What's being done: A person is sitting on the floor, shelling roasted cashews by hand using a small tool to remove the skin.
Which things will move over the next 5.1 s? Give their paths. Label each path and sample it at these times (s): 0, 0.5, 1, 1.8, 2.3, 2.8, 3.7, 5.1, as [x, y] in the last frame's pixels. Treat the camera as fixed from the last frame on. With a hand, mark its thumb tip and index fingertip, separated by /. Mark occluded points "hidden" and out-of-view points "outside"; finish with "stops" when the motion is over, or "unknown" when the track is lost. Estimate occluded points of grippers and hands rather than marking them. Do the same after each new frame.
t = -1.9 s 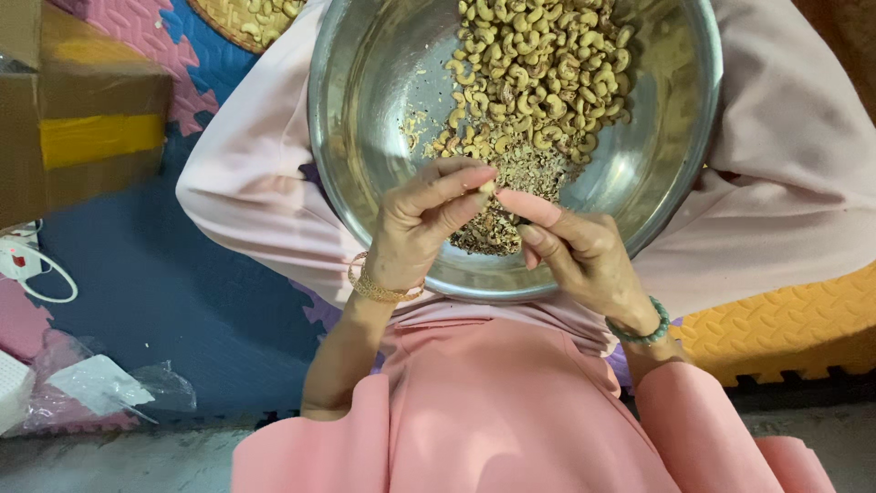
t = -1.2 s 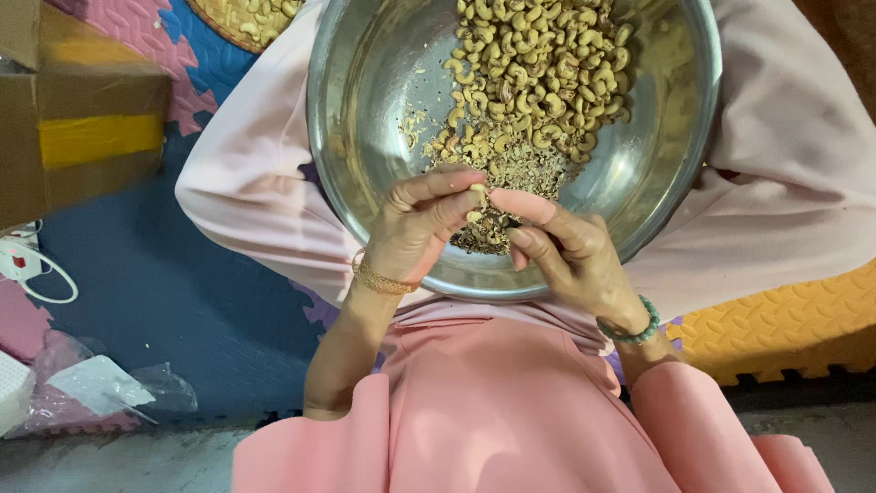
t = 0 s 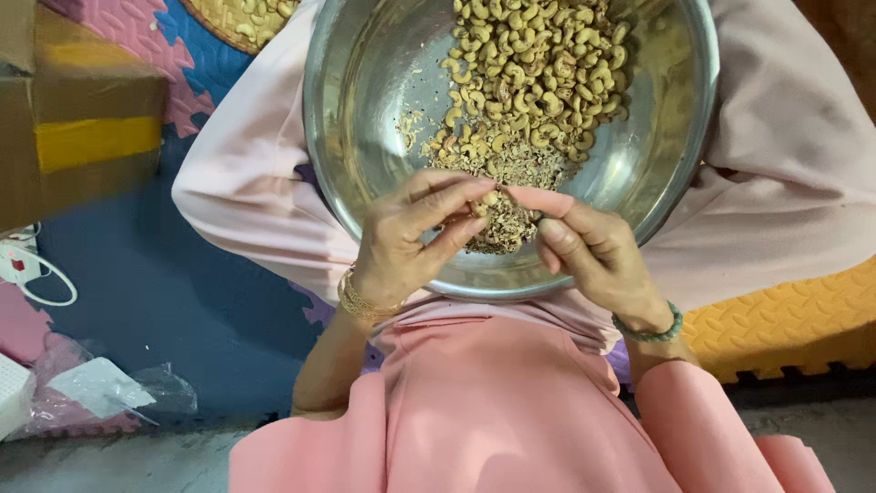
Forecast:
small black-handled knife: [537, 220] [514, 231] [510, 231] [497, 220] [501, 212] [511, 207] [505, 222] [506, 212]
cashew nut: [486, 201] [488, 216] [461, 193] [469, 178] [472, 180] [471, 190] [475, 195] [467, 200]
left hand: [478, 220]/[490, 182] [482, 224]/[500, 196] [457, 205]/[458, 173] [453, 184]/[455, 154] [459, 189]/[462, 164] [460, 192]/[458, 164] [467, 217]/[471, 172] [462, 217]/[468, 177]
right hand: [549, 222]/[515, 191] [521, 232]/[494, 192] [518, 233]/[491, 197] [503, 224]/[489, 187] [509, 215]/[496, 176] [518, 214]/[498, 176] [512, 227]/[492, 184] [516, 215]/[490, 182]

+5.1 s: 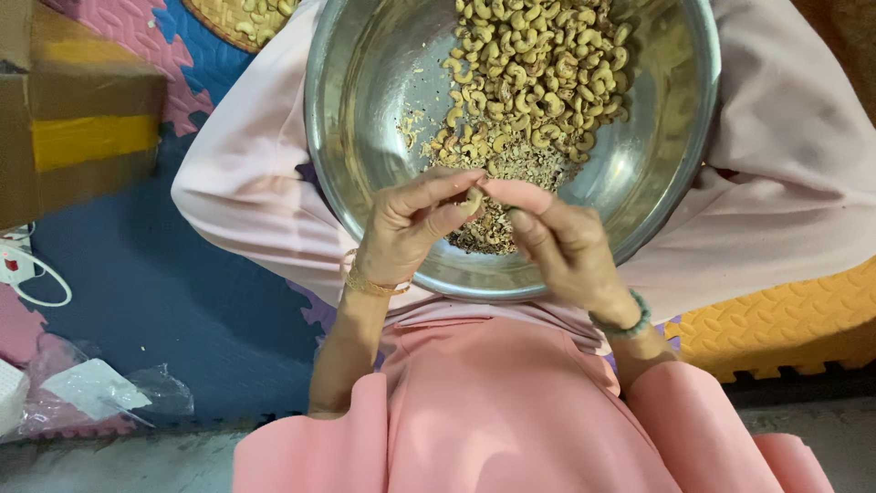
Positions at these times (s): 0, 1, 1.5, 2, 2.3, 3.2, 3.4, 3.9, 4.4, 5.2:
small black-handled knife: [511, 212] [574, 188] [512, 209] [518, 210] [550, 190] [559, 184] [561, 182] [544, 186] [545, 198] [536, 207]
cashew nut: [472, 200] [370, 91] [480, 178] [484, 195] [477, 181] hidden hidden hidden hidden hidden
cashew nut: hidden hidden hidden hidden hidden hidden [494, 112] [515, 164] [514, 167] [512, 176]
left hand: [467, 217]/[473, 177] [380, 113]/[362, 74] [463, 200]/[474, 165] [472, 206]/[481, 176] [460, 190]/[466, 160] [488, 108]/[488, 97] [496, 117]/[490, 107] [502, 158]/[517, 137] [494, 167]/[514, 140] [498, 176]/[509, 150]
right hand: [520, 216]/[495, 183] [579, 193]/[564, 161] [513, 216]/[500, 163] [523, 216]/[500, 179] [555, 193]/[537, 147] [566, 181]/[555, 151] [568, 178]/[558, 149] [551, 193]/[535, 153] [555, 202]/[534, 162] [540, 210]/[529, 161]

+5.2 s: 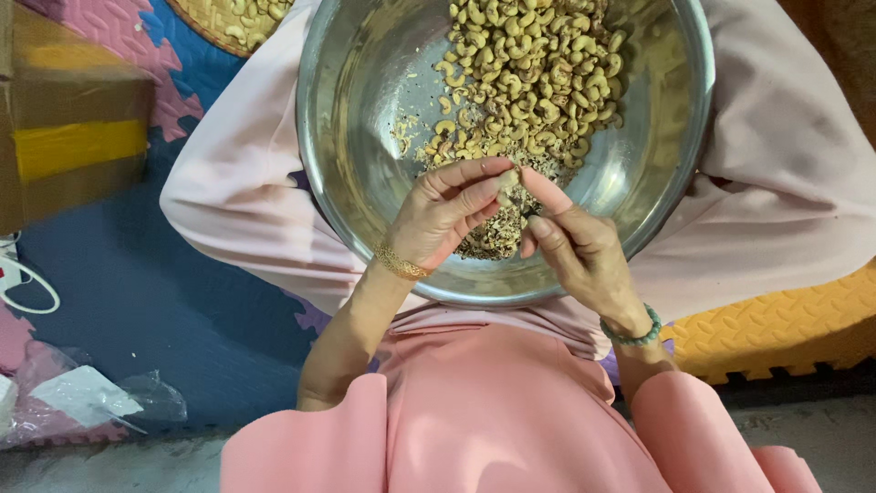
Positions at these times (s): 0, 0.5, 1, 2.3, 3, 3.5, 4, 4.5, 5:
small black-handled knife: [531, 219] [528, 225] [528, 223] [518, 221] [512, 223] [511, 219] [515, 208] [503, 213] [516, 200]
cashew nut: [506, 186] [503, 192] [502, 195] [490, 188] [489, 189] [488, 196] [486, 189] [483, 194] [483, 186]
left hand: [492, 187]/[503, 161] [489, 190]/[499, 167] [492, 190]/[502, 167] [481, 194]/[497, 165] [479, 192]/[489, 167] [478, 194]/[488, 170] [472, 193]/[480, 164] stops
right hand: [535, 222]/[523, 173] [531, 228]/[523, 179] [532, 211]/[522, 187] [520, 229]/[502, 191] [515, 230]/[501, 202] [517, 223]/[501, 191] [523, 212]/[504, 175] [507, 217]/[494, 185] [526, 206]/[510, 169]

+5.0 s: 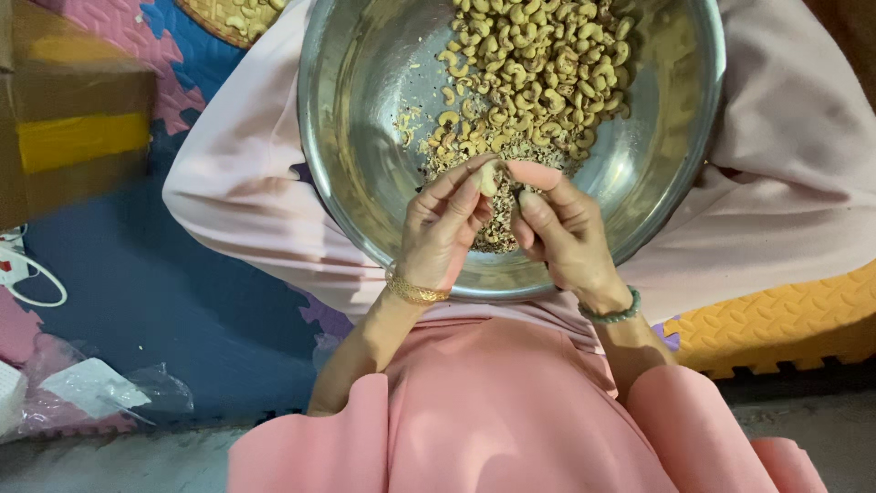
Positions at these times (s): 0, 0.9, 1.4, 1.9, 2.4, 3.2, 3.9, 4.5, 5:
small black-handled knife: [520, 192] [509, 203] [528, 184] [515, 206] [528, 205] [566, 215] [550, 200] [526, 222] [536, 232]
cashew nut: hidden hidden hidden hidden hidden hidden [463, 125] [502, 177] [509, 196]
left hand: [475, 185]/[485, 155] [473, 189]/[483, 161] [473, 185]/[487, 158] [478, 192]/[495, 163] [477, 194]/[495, 167] [315, 25]/[280, 8] [460, 127]/[456, 113] [494, 190]/[497, 164] [496, 198]/[508, 174]
right hand: [531, 198]/[515, 160] [516, 210]/[503, 168] [533, 193]/[519, 152] [516, 212]/[513, 156] [532, 209]/[517, 160] [566, 202]/[544, 181] [556, 195]/[541, 179] [529, 230]/[514, 193] [539, 231]/[537, 177]

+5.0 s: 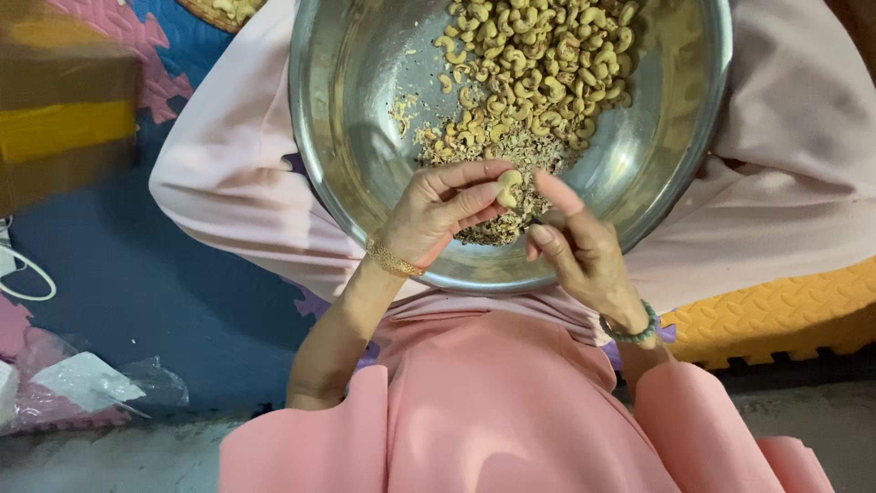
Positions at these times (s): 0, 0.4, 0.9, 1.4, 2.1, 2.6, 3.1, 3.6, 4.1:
cashew nut: [508, 188] [508, 191] [506, 190] [507, 196] [503, 197] [503, 208] [505, 208] [501, 212] [496, 212]
left hand: [495, 190]/[507, 165] [494, 189]/[509, 166] [494, 188]/[506, 167] [496, 194]/[508, 171] [492, 195]/[508, 174] [492, 203]/[505, 181] [494, 203]/[512, 184] [489, 208]/[504, 188] [487, 200]/[506, 182]
right hand: [539, 224]/[537, 168] [536, 230]/[525, 183] [537, 226]/[527, 181] [532, 222]/[526, 177] [532, 229]/[521, 182] [527, 230]/[516, 184] [534, 237]/[521, 188] [534, 240]/[521, 192] [539, 226]/[525, 216]

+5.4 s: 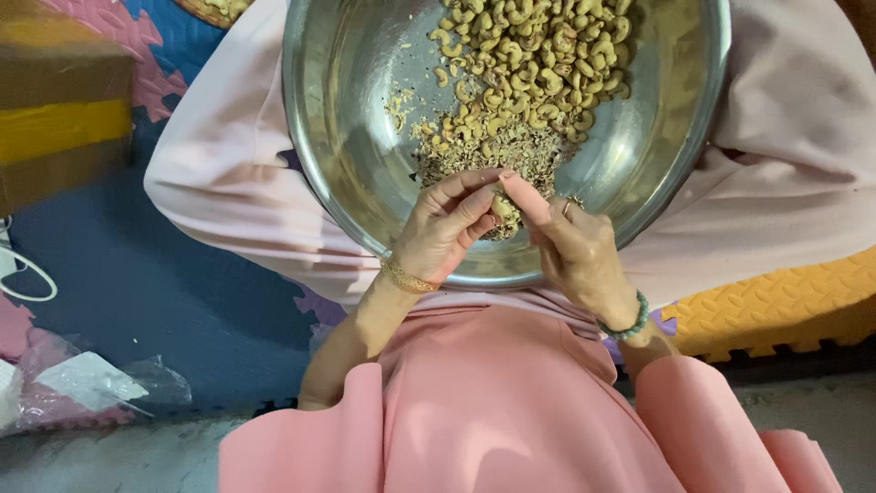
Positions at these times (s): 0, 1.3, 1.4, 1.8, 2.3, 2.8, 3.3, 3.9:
cashew nut: [501, 205] [488, 192] [492, 196] [491, 206] [493, 199] [503, 196] stops
right hand: [531, 219]/[512, 193] [541, 223]/[531, 180] [527, 230]/[522, 173] [515, 235]/[500, 187] [531, 238]/[512, 191] [532, 229]/[518, 180] [528, 225]/[512, 183] [531, 211]/[518, 181]

